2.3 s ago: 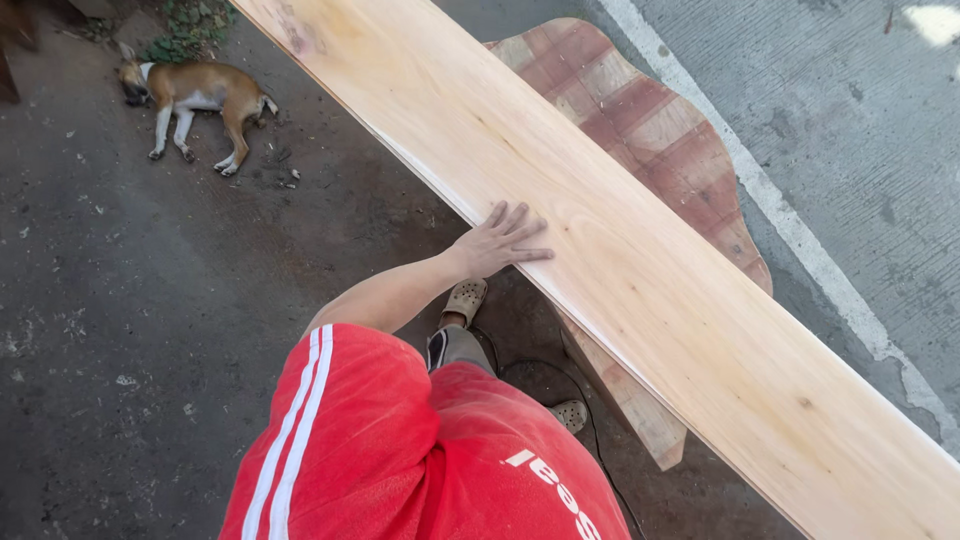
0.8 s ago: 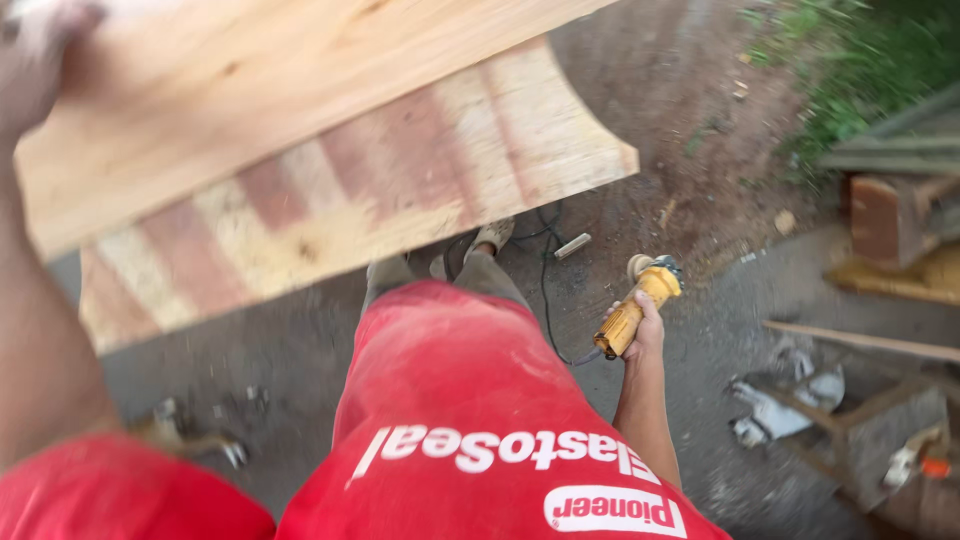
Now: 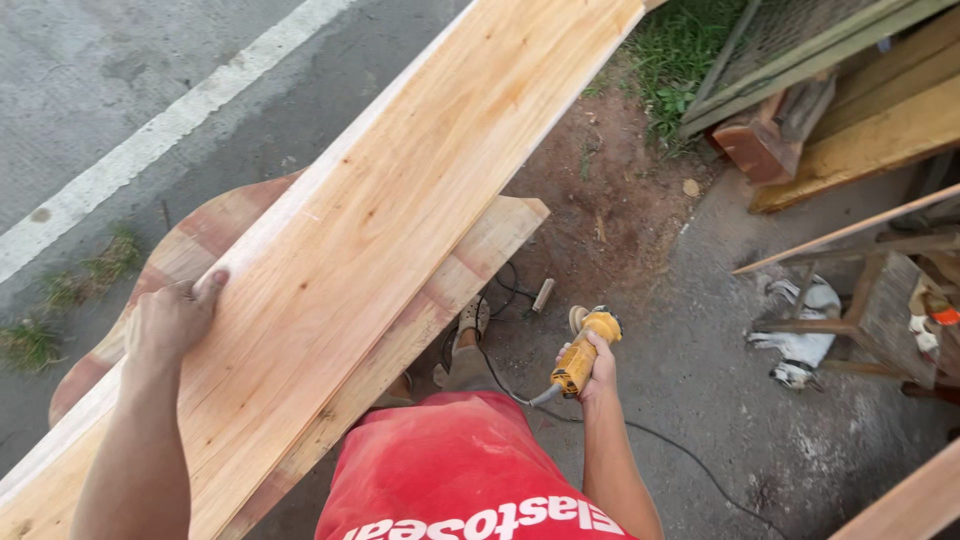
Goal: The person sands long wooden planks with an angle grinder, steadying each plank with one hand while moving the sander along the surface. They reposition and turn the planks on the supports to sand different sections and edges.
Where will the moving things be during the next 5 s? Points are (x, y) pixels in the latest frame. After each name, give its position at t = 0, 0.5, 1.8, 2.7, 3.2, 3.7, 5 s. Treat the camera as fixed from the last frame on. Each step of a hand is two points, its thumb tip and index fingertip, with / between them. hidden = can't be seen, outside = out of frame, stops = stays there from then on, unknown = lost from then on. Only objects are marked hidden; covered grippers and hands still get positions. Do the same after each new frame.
yellow angle grinder: (585, 349) (592, 355) (637, 235) (536, 199) (454, 271) (456, 260) (515, 196)
long pale wooden plank: (293, 270) (229, 333) (305, 287) (364, 290) (343, 314) (326, 334) hidden
left hand: (221, 273)/(197, 294) (127, 341)/(106, 351) (337, 216)/(290, 175) (515, 264)/(496, 236) unknown
right hand: (590, 321)/(572, 323) (599, 330)/(580, 330) (634, 253)/(617, 233) (542, 228)/(527, 219) (472, 301)/(461, 282) (461, 283)/(456, 275) (518, 217)/(511, 208)

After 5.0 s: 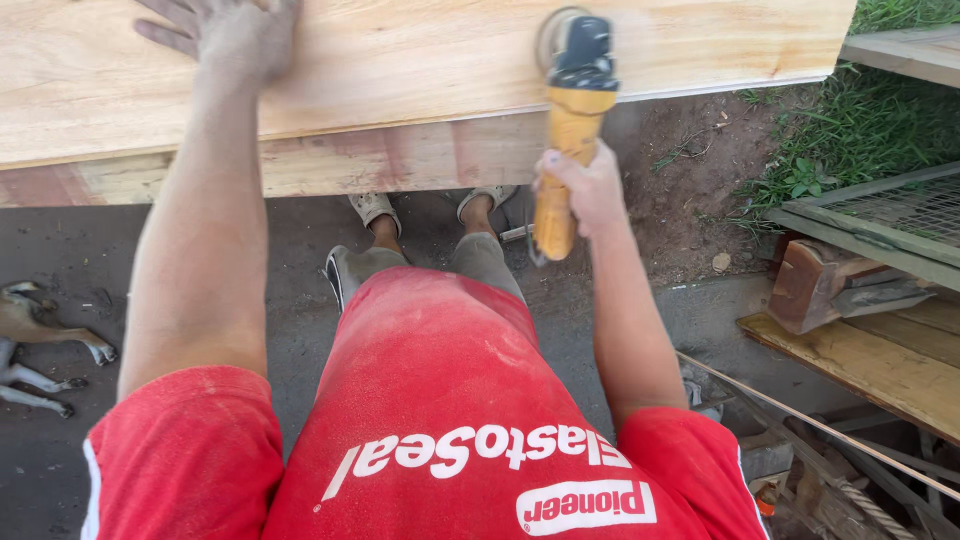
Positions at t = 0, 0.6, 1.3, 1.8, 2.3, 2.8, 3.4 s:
yellow angle grinder: (571, 132) (711, 113) (693, 131) (770, 123) (796, 113) (786, 133) (754, 143)
long pale wooden plank: hidden (375, 44) (375, 24) (361, 10) outside outside (334, 24)
right hand: (551, 159)/(556, 140) (690, 131)/(687, 125) (673, 152)/(670, 140) (750, 134)/(742, 131) (777, 118)/(763, 116) (771, 142)/(762, 136) (727, 173)/(725, 156)

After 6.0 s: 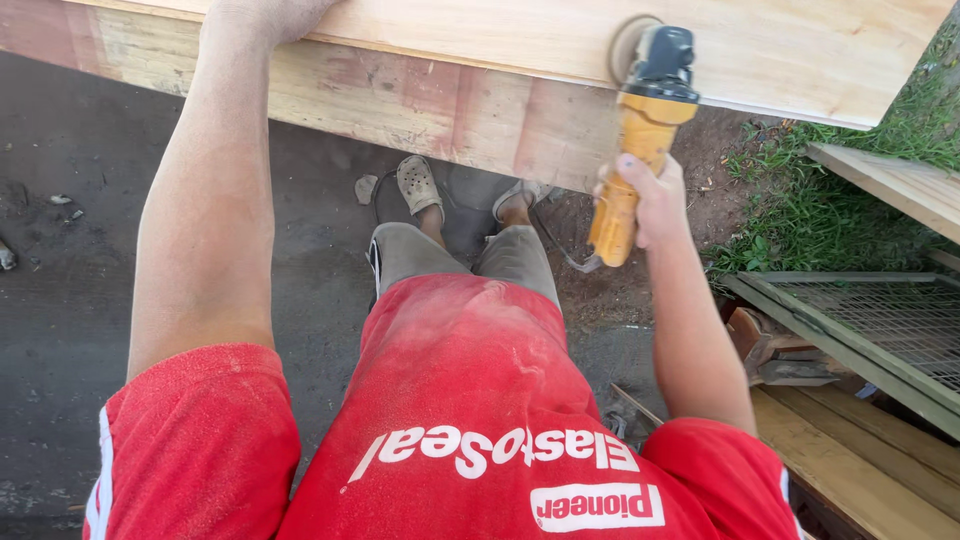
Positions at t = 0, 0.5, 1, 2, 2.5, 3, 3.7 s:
yellow angle grinder: (642, 139) (542, 140) (657, 164) (757, 175) (793, 179) (833, 180) (845, 130)
long pale wooden plank: hidden hidden (405, 10) (559, 7) outside outside outside
right hand: (623, 162)/(620, 150) (528, 173)/(534, 158) (631, 182)/(629, 168) (737, 196)/(734, 182) (770, 194)/(763, 182) (809, 188)/(800, 180) (819, 139)/(808, 134)

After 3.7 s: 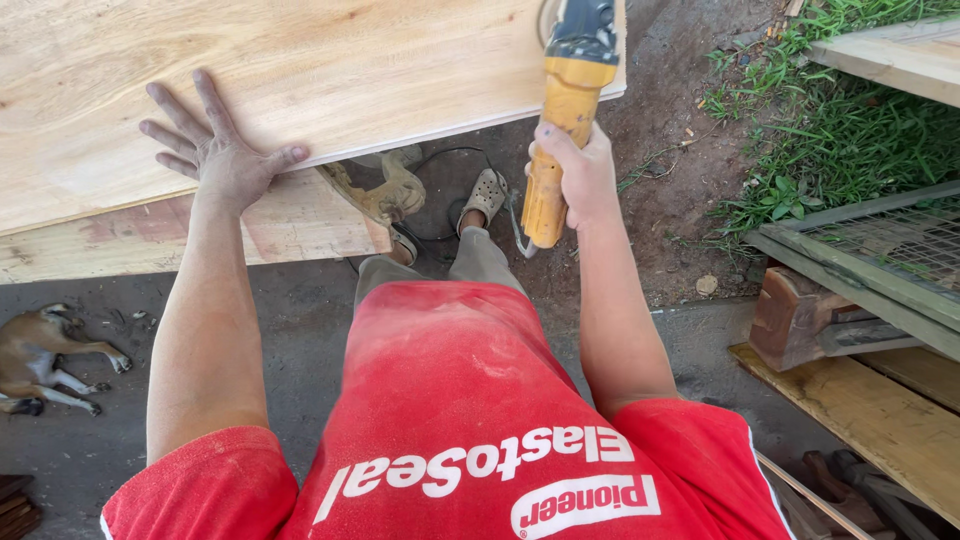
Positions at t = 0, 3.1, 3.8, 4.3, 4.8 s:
yellow angle grinder: (569, 112) (241, 170) (139, 210) (107, 217) (168, 198)
long pale wooden plank: (210, 87) (254, 30) stops
right hand: (536, 135)/(539, 128) (242, 203)/(258, 188) (156, 250)/(162, 223) (127, 259)/(133, 231) (184, 239)/(186, 215)

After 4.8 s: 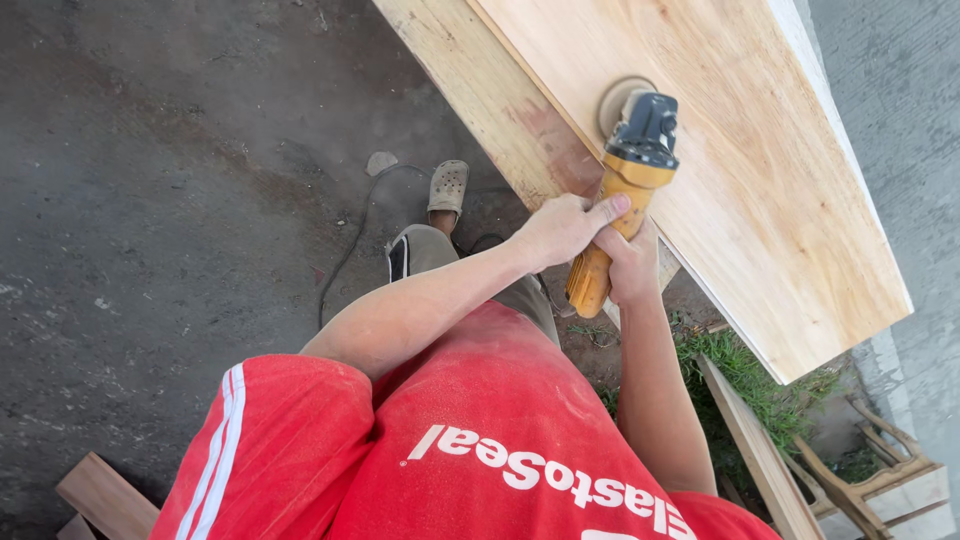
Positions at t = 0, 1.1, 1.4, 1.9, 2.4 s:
yellow angle grinder: (624, 192) (536, 74) (634, 143) (715, 253) (674, 213)
left hand: (621, 196)/(597, 225) (532, 72)/(541, 123) (628, 143)/(619, 185) (711, 255)/(684, 277) (677, 222)/(638, 238)
right hand: (594, 223)/(593, 197) (526, 118)/(529, 99) (608, 181)/(609, 159) (692, 279)/(688, 262) (652, 237)/(649, 217)

